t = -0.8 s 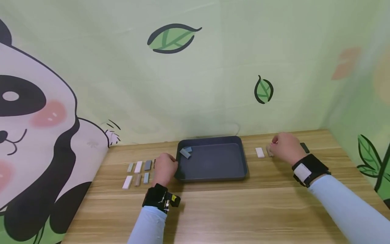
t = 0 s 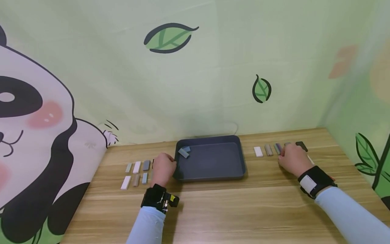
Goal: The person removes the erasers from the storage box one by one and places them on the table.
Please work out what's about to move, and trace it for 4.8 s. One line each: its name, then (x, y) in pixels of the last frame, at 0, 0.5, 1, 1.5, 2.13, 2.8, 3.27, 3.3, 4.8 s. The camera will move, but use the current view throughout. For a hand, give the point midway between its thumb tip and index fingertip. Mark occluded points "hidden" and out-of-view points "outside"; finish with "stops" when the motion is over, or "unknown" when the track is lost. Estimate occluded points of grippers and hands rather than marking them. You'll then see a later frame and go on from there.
pink eraser: (282, 153) (282, 154) (283, 158) (283, 162) stops
gray-green eraser: (183, 153) (183, 153) (183, 153) (183, 153) (183, 153) (183, 151) (182, 150) (182, 150) (254, 131)
right hand: (272, 155) (272, 155) (266, 152) (219, 140) (180, 148) (179, 149) (182, 147) (182, 147) (245, 130)

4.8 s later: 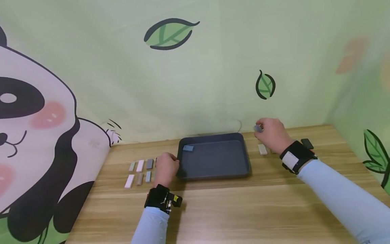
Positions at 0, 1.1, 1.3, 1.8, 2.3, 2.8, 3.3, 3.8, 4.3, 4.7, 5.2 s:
gray-green eraser: (258, 128) (276, 155) (275, 155) (276, 157) (277, 160) (277, 160) (277, 160) (277, 160) (277, 160) hidden hidden
blue eraser: (188, 148) (188, 148) (188, 148) (188, 148) (188, 148) (188, 148) (185, 148) (190, 149) (197, 150) (229, 132) (261, 146)
right hand: (249, 128) (270, 155) (269, 156) (249, 140) (191, 143) (182, 145) (183, 148) (185, 151) (194, 148) (221, 132) (253, 146)

